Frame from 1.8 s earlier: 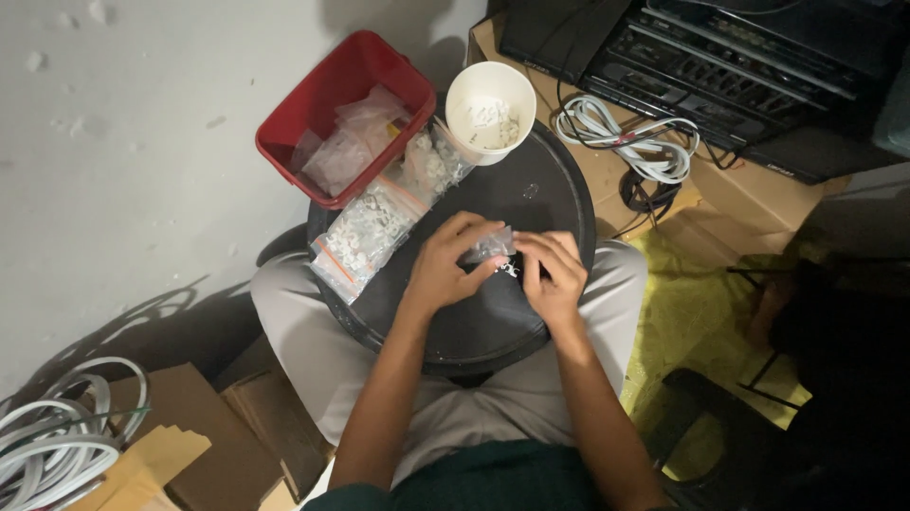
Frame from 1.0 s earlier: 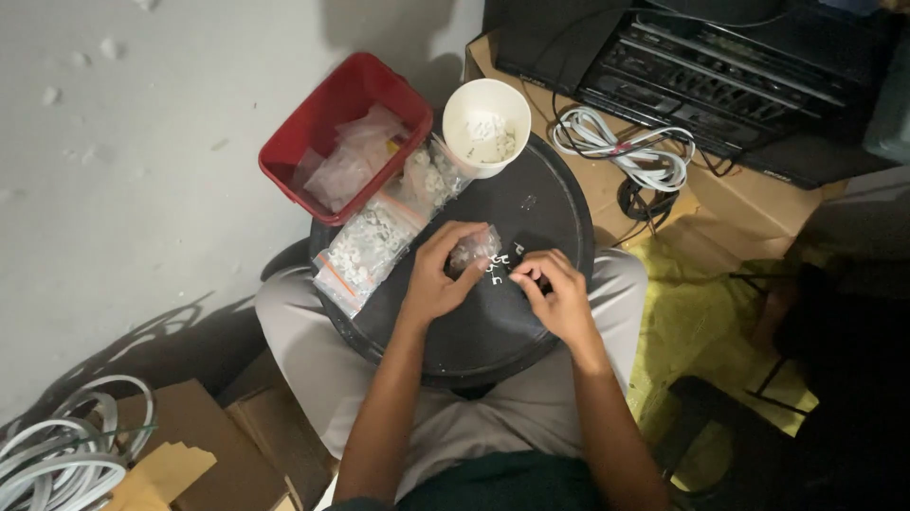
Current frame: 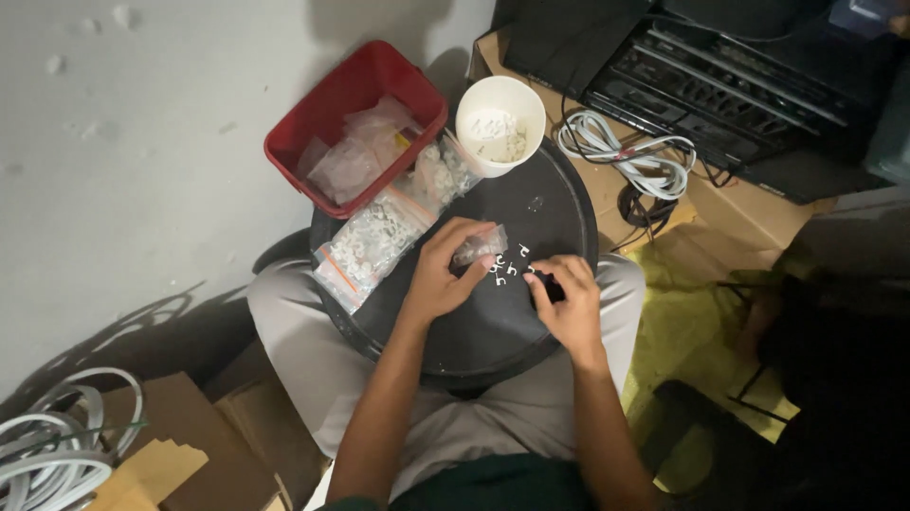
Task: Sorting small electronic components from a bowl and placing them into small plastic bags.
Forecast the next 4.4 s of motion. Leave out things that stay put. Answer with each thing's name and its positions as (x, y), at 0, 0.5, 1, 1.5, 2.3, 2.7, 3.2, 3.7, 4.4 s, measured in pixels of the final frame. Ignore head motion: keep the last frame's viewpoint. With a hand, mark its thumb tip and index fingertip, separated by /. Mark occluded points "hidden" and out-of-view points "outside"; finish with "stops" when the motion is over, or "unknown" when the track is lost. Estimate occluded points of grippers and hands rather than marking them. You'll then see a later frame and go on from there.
white cable clip: (513, 270) (513, 270) (513, 270) (513, 270) (513, 270) (508, 268) (519, 256) (516, 249) (520, 237)
white cable clip: (529, 270) (516, 247) hidden hidden hidden hidden hidden hidden hidden
left hand: (493, 254)/(495, 223) (507, 267)/(506, 233) (478, 243)/(493, 225) (497, 258)/(492, 225) (481, 243)/(486, 214) (481, 246)/(480, 216) (497, 256)/(493, 223) (501, 256)/(498, 224) (506, 260)/(501, 225)
right hand: (529, 272)/(533, 267) (526, 250)/(516, 248) (527, 249)/(530, 238) (531, 244)/(535, 247) (518, 249)/(513, 249) (511, 268)/(508, 266) (522, 257)/(522, 258) (516, 255)/(521, 257) (531, 240)/(528, 241)

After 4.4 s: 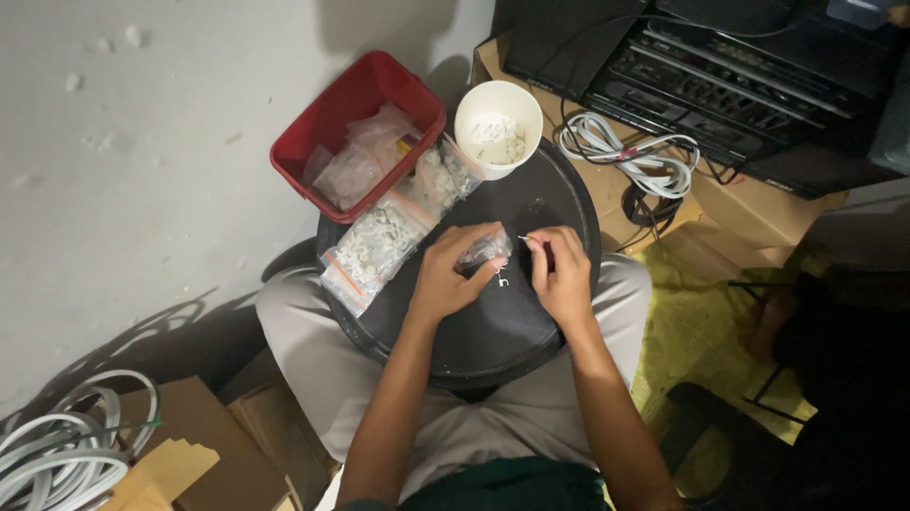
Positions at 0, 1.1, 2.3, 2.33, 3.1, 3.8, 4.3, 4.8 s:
small clear zip bag: (488, 247) (477, 242) (482, 240) (482, 240) (469, 235) (487, 243) (478, 238) (476, 238)
white cable clip: hidden hidden hidden hidden (490, 254) (522, 238) hidden hidden
left hand: (507, 260)/(502, 226) (488, 245)/(488, 216) (493, 249)/(489, 218) (496, 251)/(492, 219) (475, 238)/(478, 207) (503, 255)/(495, 221) (488, 244)/(487, 215) (487, 240)/(483, 212)
right hand: (533, 240)/(530, 240) (502, 241)/(509, 241) (518, 238)/(523, 237) (520, 238)/(525, 237) (495, 261)/(497, 247) (525, 238)/(529, 241) (522, 243)/(510, 228) (506, 237)/(506, 239)

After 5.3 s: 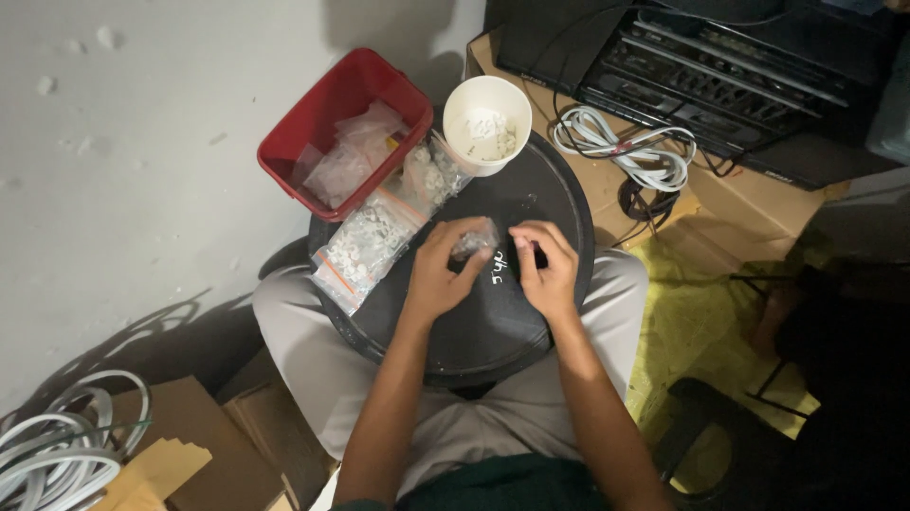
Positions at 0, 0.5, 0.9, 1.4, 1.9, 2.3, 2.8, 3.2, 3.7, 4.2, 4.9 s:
white cable clip: (499, 255) (499, 255) (499, 255) (502, 257) (515, 244) (500, 224) (538, 201) (522, 221) (495, 241) hidden hidden
left hand: (488, 250)/(485, 220) (477, 240)/(470, 211) (492, 251)/(488, 223) (466, 239)/(469, 211) (494, 251)/(486, 216) (497, 258)/(486, 208) (477, 239)/(479, 215) (486, 246)/(478, 211) (495, 253)/(491, 221) (492, 251)/(492, 223) (478, 241)/(476, 208)
right hand: (519, 235)/(510, 231) (500, 235)/(505, 236) (520, 236)/(501, 229) (503, 254)/(500, 251) (516, 241)/(517, 239) (515, 238)/(510, 237) (531, 221)/(552, 189) (523, 218)/(524, 217) (502, 242)/(492, 248) (503, 239)/(499, 240) (492, 258)/(496, 256)

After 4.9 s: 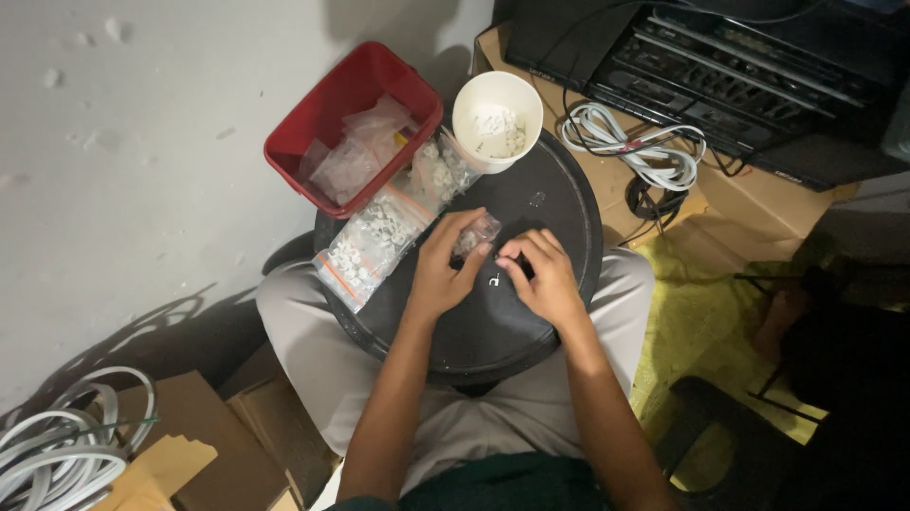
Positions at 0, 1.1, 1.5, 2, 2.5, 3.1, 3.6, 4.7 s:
small clear zip bag: (476, 234) (474, 236) (491, 250) (486, 240) (486, 245) (497, 255) stops
white cable clip: (493, 281) (495, 272) (517, 250) hidden hidden hidden hidden hidden
left hand: (486, 240)/(484, 207) (472, 238)/(472, 200) (508, 264)/(500, 218) (486, 244)/(495, 210) (470, 242)/(489, 211) (498, 254)/(496, 241) (492, 250)/(490, 227) (487, 243)/(482, 222)
right hand: (499, 257)/(504, 255) (493, 270)/(498, 265) (516, 244)/(518, 238) (505, 250)/(510, 240) (496, 243)/(499, 235) (509, 245)/(511, 238) stops

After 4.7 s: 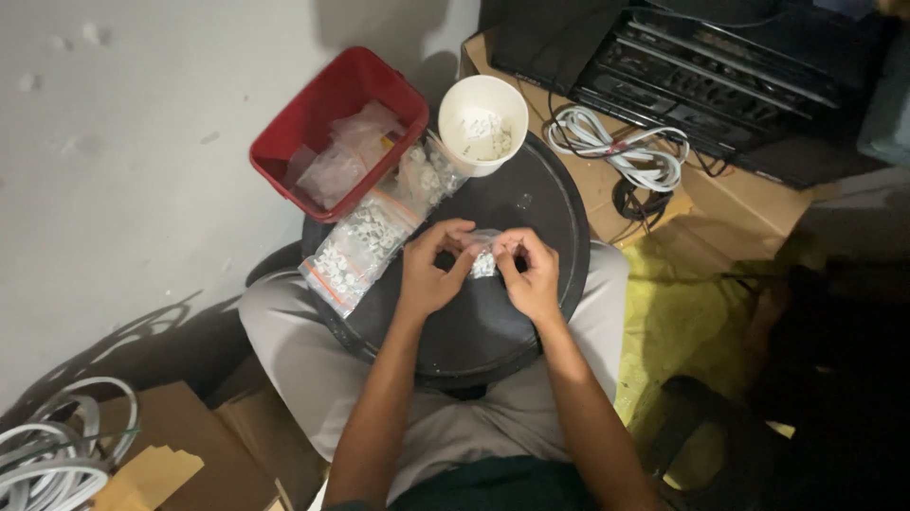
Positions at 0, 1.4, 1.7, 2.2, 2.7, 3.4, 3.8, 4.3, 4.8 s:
left hand: (477, 246)/(471, 225) (479, 242)/(482, 244) (481, 247)/(481, 249) (481, 247)/(482, 248) (492, 260)/(488, 241) (484, 247)/(489, 244) (479, 245)/(479, 241) (485, 248)/(486, 247) (475, 245)/(483, 249)

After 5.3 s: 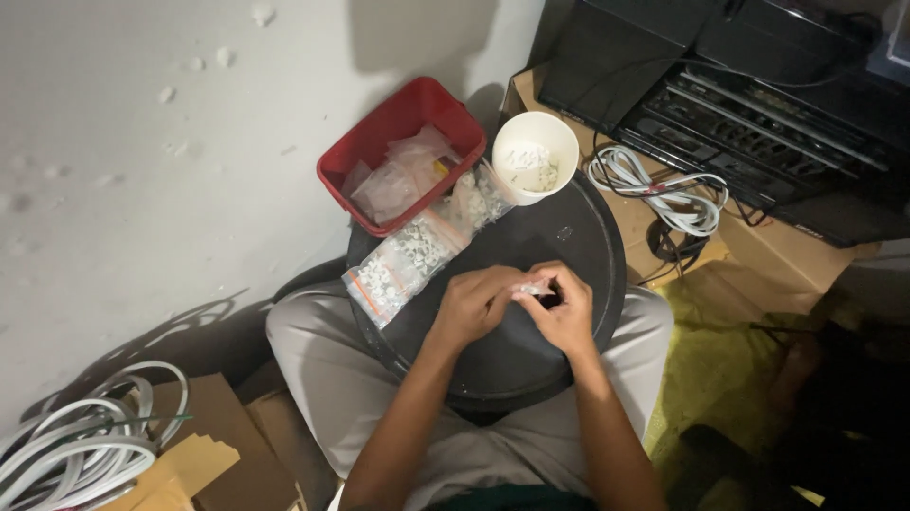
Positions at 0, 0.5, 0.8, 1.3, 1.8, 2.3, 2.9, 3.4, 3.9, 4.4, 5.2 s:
small clear zip bag: (532, 288) (503, 271) (467, 221) (464, 214) (465, 202) (473, 199) stops
left hand: (519, 283)/(530, 278) (486, 268)/(495, 266) (458, 231)/(459, 230) (454, 223)/(455, 229) (446, 242)/(456, 224) (439, 244)/(459, 222) (489, 270)/(513, 250) (506, 280)/(522, 263) (513, 272)/(521, 265) stops
right hand: (512, 289)/(529, 278) (493, 263)/(505, 256) (480, 218)/(479, 218) (476, 225)/(459, 198) (494, 231)/(477, 207) (492, 247)/(486, 235) (524, 237)/(523, 230) (539, 263)/(540, 258) (548, 168)/(525, 158) (498, 196)/(512, 175) (505, 203)/(532, 192)

